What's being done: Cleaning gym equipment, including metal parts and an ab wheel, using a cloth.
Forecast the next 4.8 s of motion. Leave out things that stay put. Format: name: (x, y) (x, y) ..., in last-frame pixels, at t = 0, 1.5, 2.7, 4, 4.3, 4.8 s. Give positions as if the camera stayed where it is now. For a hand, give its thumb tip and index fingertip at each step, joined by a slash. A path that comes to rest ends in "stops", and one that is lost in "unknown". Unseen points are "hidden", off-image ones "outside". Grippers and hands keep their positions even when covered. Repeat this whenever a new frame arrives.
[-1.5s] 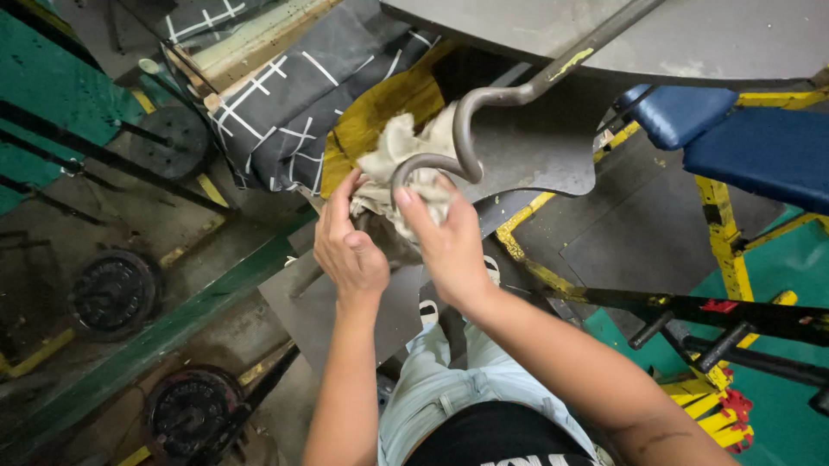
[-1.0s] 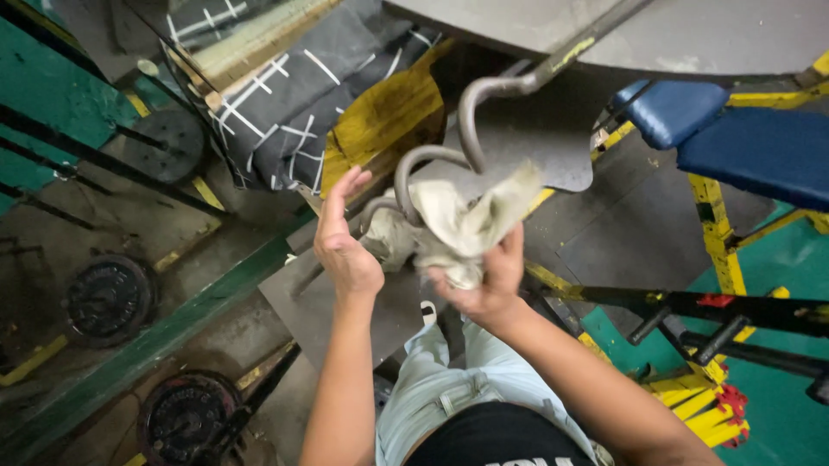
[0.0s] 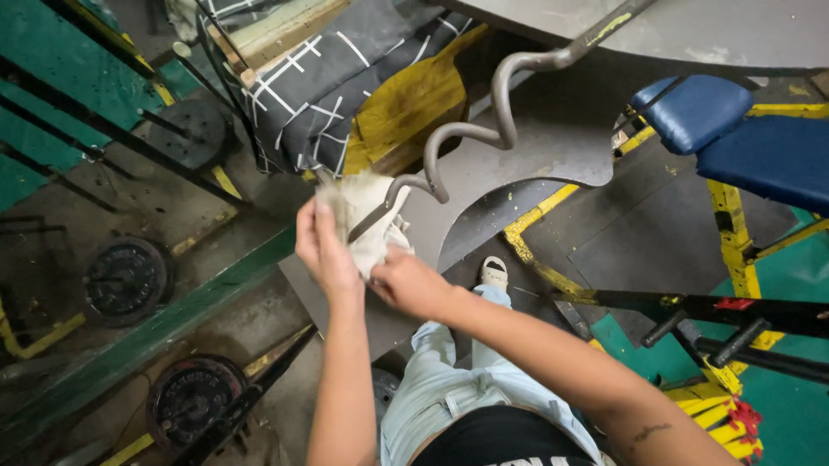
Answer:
off-white cleaning cloth: (368, 223) (338, 253) (409, 269) (480, 175) (571, 151) (495, 164)
left hand: (321, 207)/(326, 195) (342, 259)/(318, 234) (339, 289)/(315, 274) (465, 200)/(460, 177) (469, 202)/(470, 185) (457, 205)/(457, 178)
right hand: (376, 288)/(378, 280) (420, 175)/(403, 176) (445, 299)/(399, 272) (482, 213)/(466, 185) (547, 161)/(556, 131) (502, 206)/(492, 167)

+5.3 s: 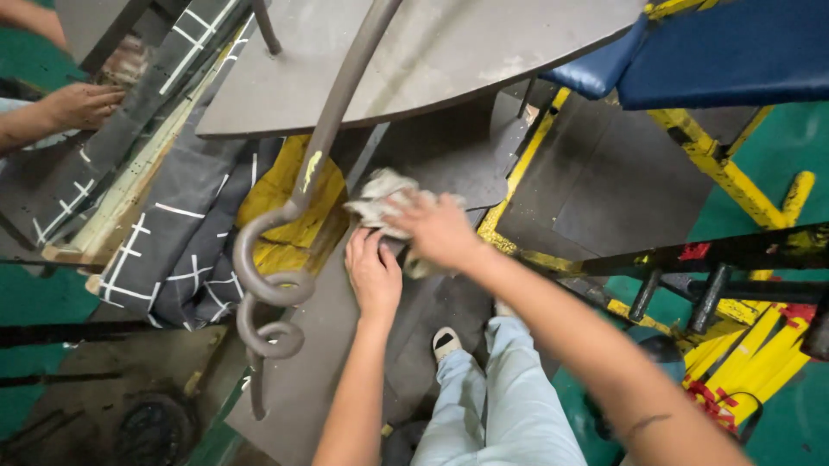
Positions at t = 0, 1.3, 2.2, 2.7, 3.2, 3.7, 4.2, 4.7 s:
off-white cleaning cloth: (395, 214) (459, 163) hidden hidden hidden (437, 275) (422, 266) (355, 338)
left hand: (383, 249)/(377, 235) (426, 191)/(418, 150) (430, 184)/(409, 143) (426, 187)/(414, 152) (421, 187)/(408, 153) (423, 193)/(420, 169) (441, 282)/(416, 257) (372, 317)/(344, 315)
right hand: (415, 240)/(385, 217) (447, 158)/(435, 136) (405, 146)/(401, 133) unknown

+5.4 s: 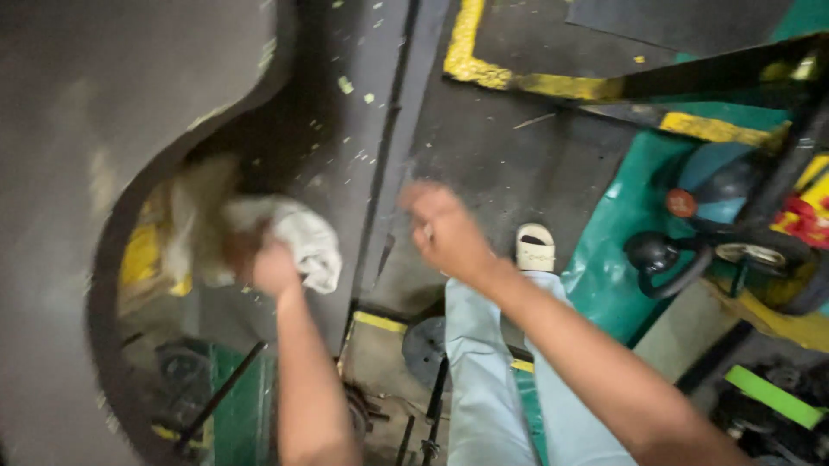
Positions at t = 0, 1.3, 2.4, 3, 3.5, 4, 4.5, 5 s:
off-white cleaning cloth: (259, 236) outside outside outside (487, 147) (449, 218) (381, 266) (379, 262)
left hand: (270, 217)/(243, 218) (300, 81)/(251, 67) (307, 78)/(246, 69) (297, 82)/(266, 42) (307, 94)/(298, 70) (349, 218)/(332, 194) (352, 217)/(333, 199) (346, 222)/(330, 205)
right hand: (422, 229)/(402, 202) outside outside outside (484, 168)/(499, 143) (447, 248)/(457, 224) (382, 245)/(387, 223) (392, 266)/(381, 244)

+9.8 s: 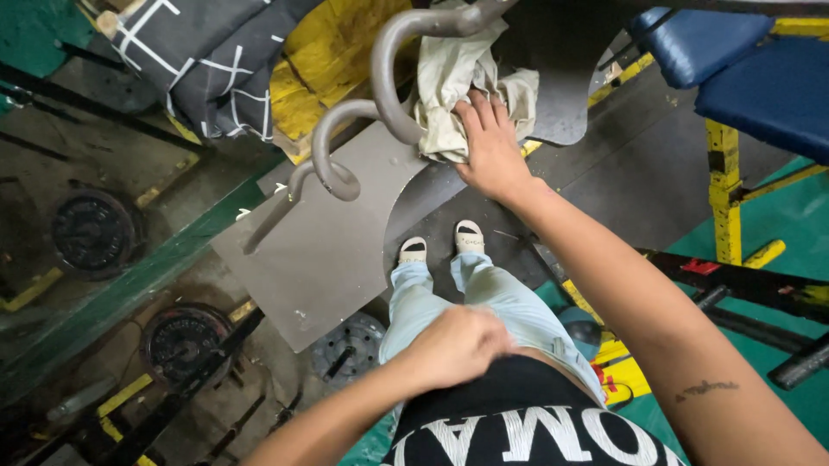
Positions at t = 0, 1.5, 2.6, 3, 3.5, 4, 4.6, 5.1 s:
off-white cleaning cloth: (469, 91) (466, 88) (535, 94) (472, 85) (467, 90) (472, 81) (337, 150) (271, 172)
left hand: (510, 345)/(499, 349) (484, 327)/(495, 316) (439, 98)/(430, 69) (445, 99)/(432, 64) (430, 101)/(432, 69) (361, 190)/(367, 181) (240, 266)/(245, 255) (226, 250)/(212, 235)
right hand: (456, 165)/(458, 103) (457, 159)/(459, 103) (535, 88)/(542, 55) (468, 136)/(469, 89) (469, 157)/(461, 109) (441, 137)/(441, 86) (332, 216)/(334, 166) (291, 218)/(253, 175)

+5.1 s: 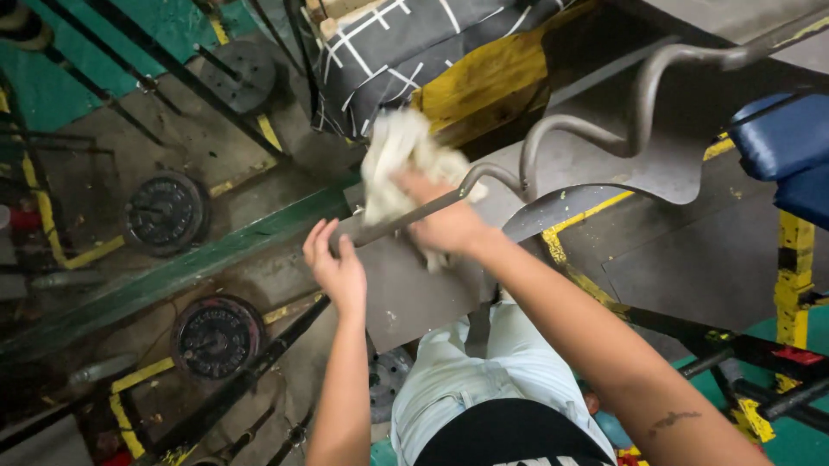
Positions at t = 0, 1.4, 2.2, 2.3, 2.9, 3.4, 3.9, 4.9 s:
off-white cleaning cloth: (408, 175) (649, 141) outside outside outside outside outside outside
left hand: (338, 240)/(330, 223) (353, 227)/(349, 209) (643, 109)/(656, 87) (688, 76)/(709, 53) (681, 30)/outside (683, 32)/(676, 5) (685, 26)/(680, 4) (698, 7)/(685, 9)
right hand: (411, 221)/(394, 174) (635, 160)/(662, 136) outside outside (812, 46)/outside (756, 50)/outside (763, 83)/(774, 42) (815, 18)/outside

